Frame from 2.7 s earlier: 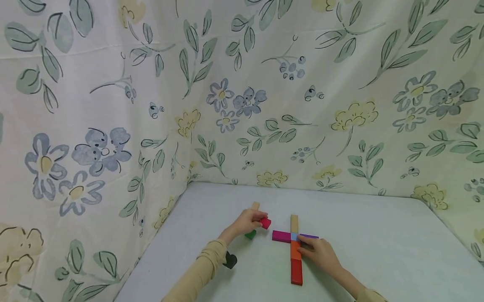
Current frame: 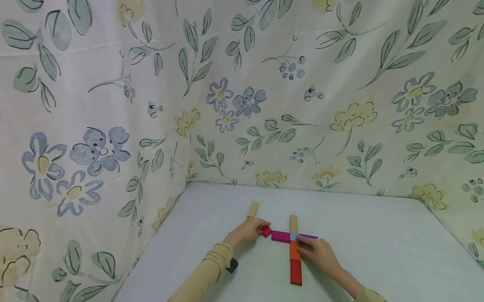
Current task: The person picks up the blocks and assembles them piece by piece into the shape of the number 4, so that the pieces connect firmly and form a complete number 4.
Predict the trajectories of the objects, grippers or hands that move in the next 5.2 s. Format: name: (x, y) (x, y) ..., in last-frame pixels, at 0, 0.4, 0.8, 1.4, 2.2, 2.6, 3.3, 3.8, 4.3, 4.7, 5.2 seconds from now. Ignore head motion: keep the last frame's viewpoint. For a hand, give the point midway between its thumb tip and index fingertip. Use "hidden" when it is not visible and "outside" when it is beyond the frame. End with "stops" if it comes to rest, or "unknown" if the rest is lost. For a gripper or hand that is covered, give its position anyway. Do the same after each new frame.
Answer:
left hand: (266, 230) (266, 230) (266, 230) (268, 224) (254, 213) (250, 215) (250, 216) (251, 212) stops

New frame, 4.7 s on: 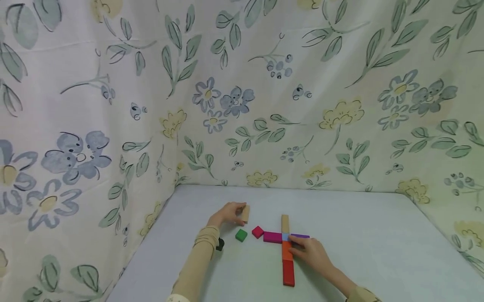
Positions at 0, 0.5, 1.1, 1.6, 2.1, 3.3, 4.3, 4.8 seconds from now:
plain wooden rectangular block: (246, 213) (245, 212) (248, 208) (254, 206) (259, 207) (266, 216) (266, 220) (265, 220)
left hand: (245, 215) (245, 213) (248, 208) (254, 206) (259, 208) (267, 217) (267, 221) (267, 221)

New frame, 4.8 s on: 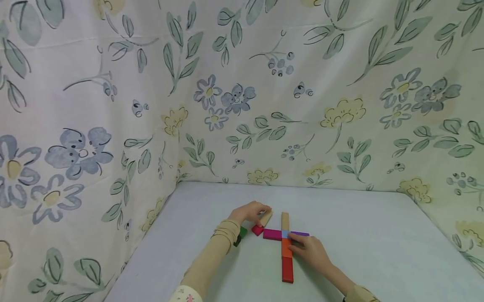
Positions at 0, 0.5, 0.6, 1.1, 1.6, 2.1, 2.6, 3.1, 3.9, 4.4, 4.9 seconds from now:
left hand: (267, 219) (267, 220) (267, 221) (267, 220) (263, 218) (253, 216) (241, 217) (239, 225) (238, 232) stops

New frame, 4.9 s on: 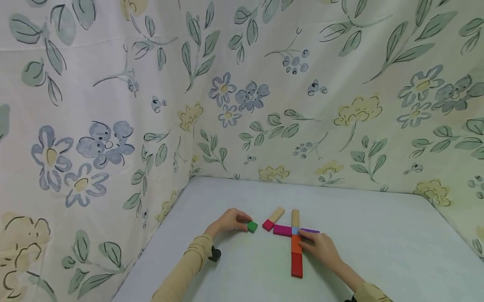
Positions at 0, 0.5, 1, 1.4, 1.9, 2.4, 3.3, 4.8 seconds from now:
small green square block: (252, 226) (254, 217) (258, 208) (258, 198) (257, 189) (260, 184) (273, 190) (282, 202)
left hand: (250, 227) (251, 218) (255, 208) (255, 199) (255, 188) (257, 184) (272, 189) (280, 201)

